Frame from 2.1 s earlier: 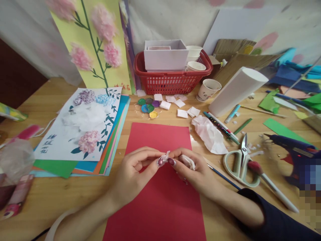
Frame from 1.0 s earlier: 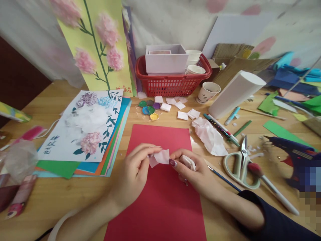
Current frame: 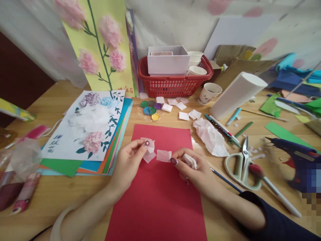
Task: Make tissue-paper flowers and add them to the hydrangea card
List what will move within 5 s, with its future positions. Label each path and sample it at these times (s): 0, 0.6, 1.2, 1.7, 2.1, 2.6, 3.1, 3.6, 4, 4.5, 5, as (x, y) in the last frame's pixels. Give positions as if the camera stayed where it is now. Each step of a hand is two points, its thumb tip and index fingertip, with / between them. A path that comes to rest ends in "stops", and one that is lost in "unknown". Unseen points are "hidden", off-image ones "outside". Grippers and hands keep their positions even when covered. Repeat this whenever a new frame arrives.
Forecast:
stack of pale pink tissue squares: (190, 161) (186, 160) (191, 163) (192, 161) (187, 162) (186, 166) (185, 166) (181, 170) (182, 165) (183, 163) (190, 165)
thin pale pink tissue pieces: (154, 153) (162, 153) (75, 110) hidden hidden hidden hidden hidden hidden hidden hidden
thin pale pink tissue pieces: hidden hidden hidden hidden hidden hidden hidden (159, 158) (162, 170) (156, 159) (159, 163)
left hand: (150, 142)/(151, 141) (164, 156)/(160, 149) (91, 111)/(85, 99) (167, 200)/(169, 166) (177, 166)/(177, 167) (180, 170)/(182, 174) (179, 168)/(179, 174) (156, 152)/(156, 162) (160, 157)/(158, 171) (143, 147)/(148, 155) (156, 154)/(155, 167)
right hand: (171, 157)/(172, 163) (168, 158)/(169, 162) (184, 143)/(178, 150) (185, 146)/(178, 148) (182, 142)/(177, 146) (182, 146)/(170, 147) (182, 147)/(170, 147) (176, 158)/(168, 155) (169, 166)/(169, 168) (170, 164)/(168, 157) (174, 164)/(185, 176)

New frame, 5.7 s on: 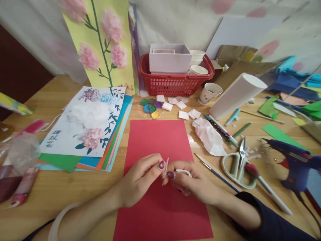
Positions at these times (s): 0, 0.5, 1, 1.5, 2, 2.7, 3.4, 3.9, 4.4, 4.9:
stack of pale pink tissue squares: (184, 174) (184, 174) (183, 174) (185, 170) (185, 165) (191, 164) (185, 172) (188, 165) (186, 163) (185, 162)
thin pale pink tissue pieces: (166, 169) (167, 169) (167, 170) (163, 159) (153, 153) (166, 160) (169, 165) (163, 159) (158, 150) (166, 166)
left hand: (165, 161)/(162, 180) (164, 173)/(164, 183) (166, 171)/(165, 185) (155, 154)/(151, 165) (138, 142)/(138, 149) (164, 162)/(158, 155) (171, 171)/(163, 170) (154, 152)/(151, 155) (155, 148)/(149, 139) (168, 166)/(163, 164)
right hand: (167, 172)/(165, 186) (168, 173)/(169, 185) (168, 176)/(167, 186) (171, 170)/(169, 180) (171, 166)/(171, 174) (175, 160)/(178, 170) (169, 171)/(171, 179) (173, 167)/(177, 174) (170, 162)/(171, 161) (171, 160)/(169, 162)

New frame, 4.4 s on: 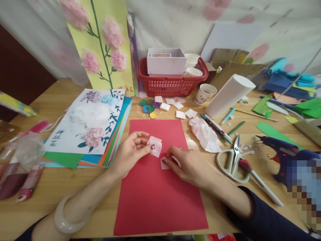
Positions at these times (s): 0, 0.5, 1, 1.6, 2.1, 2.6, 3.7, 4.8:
thin pale pink tissue pieces: (155, 147) (163, 161) (80, 111) hidden hidden hidden hidden hidden
thin pale pink tissue pieces: hidden hidden hidden hidden (163, 152) (163, 159) (162, 155) (149, 142)
left hand: (153, 145)/(148, 137) (165, 160)/(161, 160) (89, 109)/(88, 101) (171, 166)/(173, 170) (160, 155)/(156, 160) (164, 170)/(159, 161) (153, 154)/(153, 151) (146, 145)/(150, 144)
right hand: (168, 159)/(169, 158) (167, 155)/(166, 158) (173, 140)/(170, 151) (174, 140)/(169, 147) (171, 154)/(171, 157) (167, 159)/(168, 165) (167, 155)/(168, 160) (173, 156)/(168, 158)

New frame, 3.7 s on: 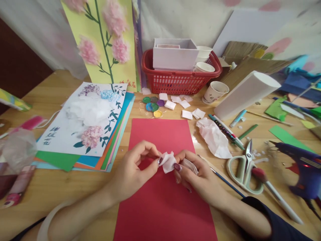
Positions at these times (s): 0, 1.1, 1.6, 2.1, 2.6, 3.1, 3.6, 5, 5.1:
stack of pale pink tissue squares: (190, 166) (190, 165) (190, 166) (191, 166) (193, 166) (190, 177) (189, 181) (187, 187) (187, 187)
thin pale pink tissue pieces: (168, 161) (153, 145) (164, 160) (167, 163) (168, 163) (166, 168) (166, 175) (167, 184) (168, 185)
left hand: (157, 160)/(158, 156) (149, 148)/(155, 148) (149, 148)/(158, 148) (162, 164)/(164, 167) (162, 163)/(167, 169) (166, 179)/(163, 181) (171, 191)/(163, 191) (163, 188)/(159, 199) (163, 188)/(159, 201)
right hand: (174, 162)/(174, 167) (180, 162)/(174, 165) (171, 161)/(174, 167) (171, 162)/(175, 169) (173, 161)/(177, 167) (173, 173)/(174, 183) (174, 179)/(173, 191) (171, 187)/(170, 200) (172, 187)/(171, 200)

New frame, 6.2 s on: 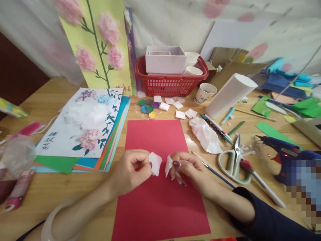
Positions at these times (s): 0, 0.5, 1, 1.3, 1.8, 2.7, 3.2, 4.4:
stack of pale pink tissue squares: (187, 164) (186, 167) (187, 169) (186, 169) (183, 161) (184, 162) (183, 162) (183, 172)
left hand: (150, 165)/(139, 175) (150, 160)/(159, 168) (160, 166)/(168, 166) (161, 168)/(169, 162) (158, 160)/(157, 157) (155, 163)/(165, 156) (159, 164)/(168, 158) (162, 168)/(150, 169)
right hand: (173, 161)/(176, 175) (172, 163)/(171, 178) (170, 165)/(164, 180) (170, 165)/(166, 179) (168, 158)/(166, 147) (169, 156)/(165, 161) (168, 159)/(167, 163) (167, 172)/(172, 180)

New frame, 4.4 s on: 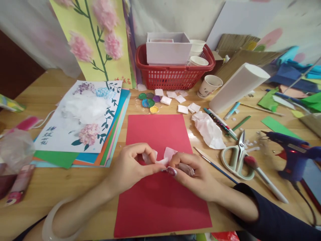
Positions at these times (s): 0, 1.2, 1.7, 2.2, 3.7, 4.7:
stack of pale pink tissue squares: (186, 169) (182, 166) (183, 167) (187, 158) hidden (181, 156)
thin pale pink tissue pieces: (165, 157) (166, 155) (165, 155) (145, 132) (52, 86) hidden
left hand: (164, 164)/(152, 165) (157, 159)/(163, 160) (155, 157)/(160, 159) (138, 132)/(138, 132) (69, 87)/(63, 84) (169, 159)/(165, 163)
right hand: (170, 169)/(175, 177) (171, 164)/(165, 170) (171, 164)/(161, 168) (178, 157)/(177, 165) (180, 143)/(175, 151) (185, 146)/(170, 141)

